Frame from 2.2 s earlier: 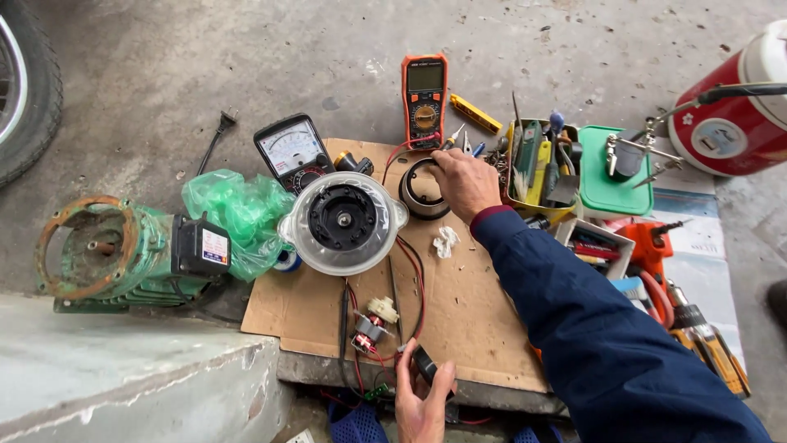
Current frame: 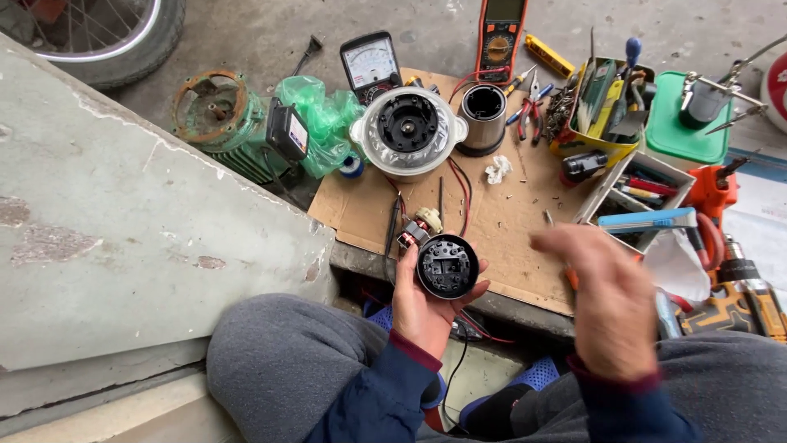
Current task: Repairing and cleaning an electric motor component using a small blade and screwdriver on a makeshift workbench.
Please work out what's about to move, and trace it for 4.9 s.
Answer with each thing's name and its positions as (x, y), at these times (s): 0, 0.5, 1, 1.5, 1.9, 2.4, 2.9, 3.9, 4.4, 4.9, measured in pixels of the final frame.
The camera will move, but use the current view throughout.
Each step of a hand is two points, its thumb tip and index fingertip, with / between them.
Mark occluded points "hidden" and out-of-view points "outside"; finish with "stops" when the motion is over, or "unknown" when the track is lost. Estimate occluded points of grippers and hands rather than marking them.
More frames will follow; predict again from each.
left hand: (413, 247)/(455, 242) (416, 240)/(428, 237) (415, 239)/(431, 238) (415, 241)/(429, 240) (415, 241)/(429, 241) (415, 240)/(429, 239) (425, 243)/(443, 247) (436, 245)/(458, 244) (435, 251)/(456, 247) (459, 253)/(458, 244)
right hand: (573, 250)/(548, 251) (502, 255)/(501, 239) (498, 258)/(492, 248) (496, 261)/(491, 251) (494, 263)/(489, 253) (494, 263)/(490, 254) (470, 268)/(472, 245) (466, 268)/(470, 255) (465, 266)/(470, 257) (462, 268)/(464, 260)

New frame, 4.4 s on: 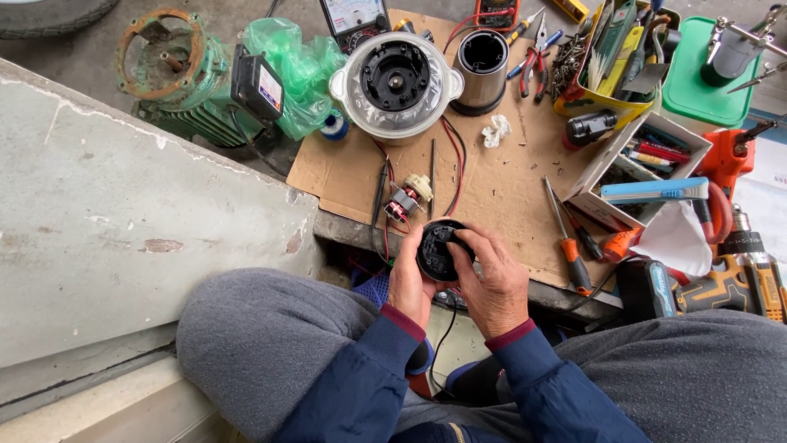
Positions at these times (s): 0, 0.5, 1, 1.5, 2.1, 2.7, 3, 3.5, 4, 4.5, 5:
left hand: (420, 225)/(443, 220) (446, 228)/(445, 218) (444, 232)/(443, 223) (445, 228)/(436, 220) (458, 240)/(443, 226) (442, 231)/(429, 228) (439, 227)/(426, 224) (441, 233)/(432, 229) (444, 236)/(437, 232) (448, 233)/(439, 228) (453, 240)/(446, 229)
right hand: (452, 242)/(457, 234) (449, 245)/(451, 236) (451, 247)/(453, 238) (471, 243)/(477, 217) (464, 246)/(466, 222) (469, 248)/(462, 237) (461, 252)/(454, 245) (462, 251)/(456, 245) (464, 251)/(458, 242) stops

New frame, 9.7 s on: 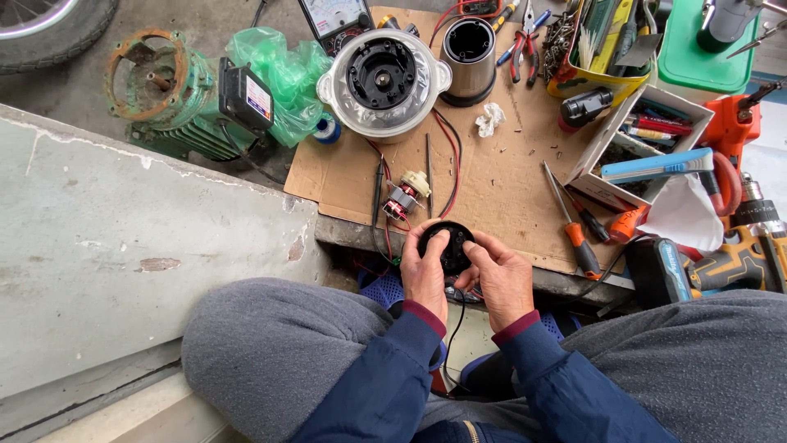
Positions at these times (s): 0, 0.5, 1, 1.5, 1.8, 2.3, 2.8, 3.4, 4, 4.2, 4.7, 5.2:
round black plastic cap: (446, 247) (446, 245) (443, 246) (442, 246) (444, 245) (447, 243) (446, 237) (448, 245) (455, 248) (457, 249) (458, 248) (480, 239)
left hand: (447, 230)/(437, 218) (455, 229)/(440, 215) (453, 230)/(440, 217) (455, 229)/(441, 216) (454, 229)/(440, 216) (455, 227)/(440, 211) (422, 217)/(437, 197) (420, 222)/(450, 201) (441, 220)/(461, 209) (444, 220)/(462, 210) (446, 219)/(466, 211) (450, 211)/(480, 213)
right hand: (467, 245)/(466, 233) (467, 244)/(464, 237) (464, 248)/(461, 239) (464, 248)/(462, 238) (465, 248)/(464, 237) (467, 245)/(468, 234) (449, 264)/(464, 239) (457, 258)/(466, 227) (458, 272)/(464, 229) (461, 270)/(463, 230) (476, 255)/(473, 226) (627, 226)/(616, 247)

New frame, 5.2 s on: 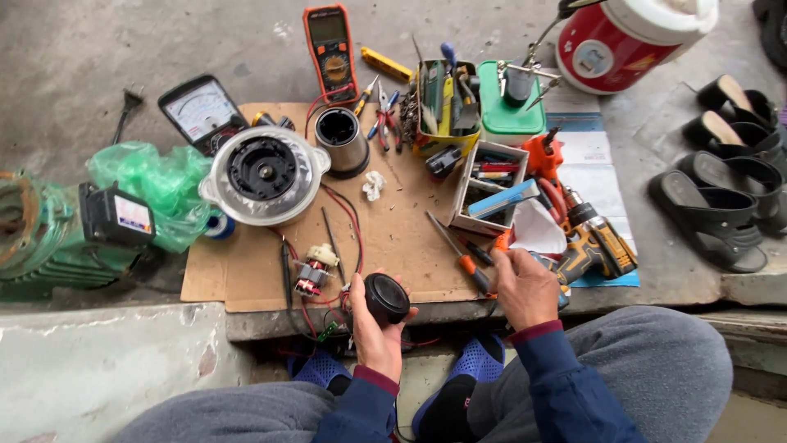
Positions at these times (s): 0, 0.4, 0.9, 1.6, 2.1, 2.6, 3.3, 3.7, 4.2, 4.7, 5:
round black plastic cap: (386, 298) (361, 295) (402, 298) (392, 304) (384, 305) (391, 284) (384, 256) (367, 259) (348, 261) (347, 269) (348, 268)
orange-handled knife: hidden hidden hidden hidden hidden hidden (702, 157) (461, 236) (432, 262) (428, 282) (420, 292)
left hand: (352, 280)/(381, 273) (338, 284)/(350, 283) (386, 287)/(393, 285) (377, 293)/(384, 294) (367, 286)/(373, 296) (372, 270)/(381, 277) (360, 247)/(375, 246) (341, 255)/(355, 246) (321, 258)/(336, 234) (309, 255)/(338, 242) (315, 252)/(340, 241)
right hand: (496, 253)/(494, 272) (514, 172)/(514, 159) (471, 183)/(468, 173) (528, 294)/(552, 262) (569, 243)/(571, 232) (551, 204)/(554, 208) (697, 188)/(676, 164) (472, 265)/(461, 262) (449, 276)/(437, 276) (437, 297)/(418, 276) (437, 308)/(415, 293)

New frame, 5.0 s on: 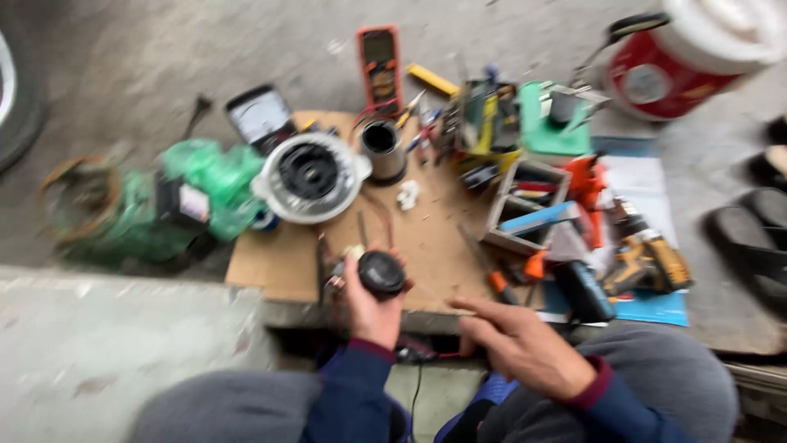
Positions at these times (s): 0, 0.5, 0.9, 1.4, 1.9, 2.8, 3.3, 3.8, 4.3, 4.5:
round black plastic cap: (380, 273) (384, 273) (386, 273) (386, 273) (389, 275) (394, 279) (410, 304) (410, 305) (402, 312) (401, 312)
orange-handled knife: (448, 304) (434, 320) (433, 321) (435, 320) (441, 323) (458, 299) (437, 278) (437, 278) (427, 285) (426, 285)
left hand: (351, 255)/(375, 246) (350, 253)/(381, 245) (347, 255)/(388, 239) (348, 255)/(388, 241) (365, 250)/(388, 245) (363, 253)/(376, 257) (377, 276)/(394, 276) (411, 296)/(397, 279) (408, 297)/(398, 284) (405, 298)/(395, 285)
right hand: (463, 321)/(443, 304) (455, 336)/(435, 318) (453, 339)/(434, 324) (454, 339)/(435, 320) (454, 334)/(439, 324) (461, 310)/(453, 307) (427, 290)/(425, 284) (427, 294)/(427, 288) (417, 304)/(418, 291) (417, 305)/(417, 292)

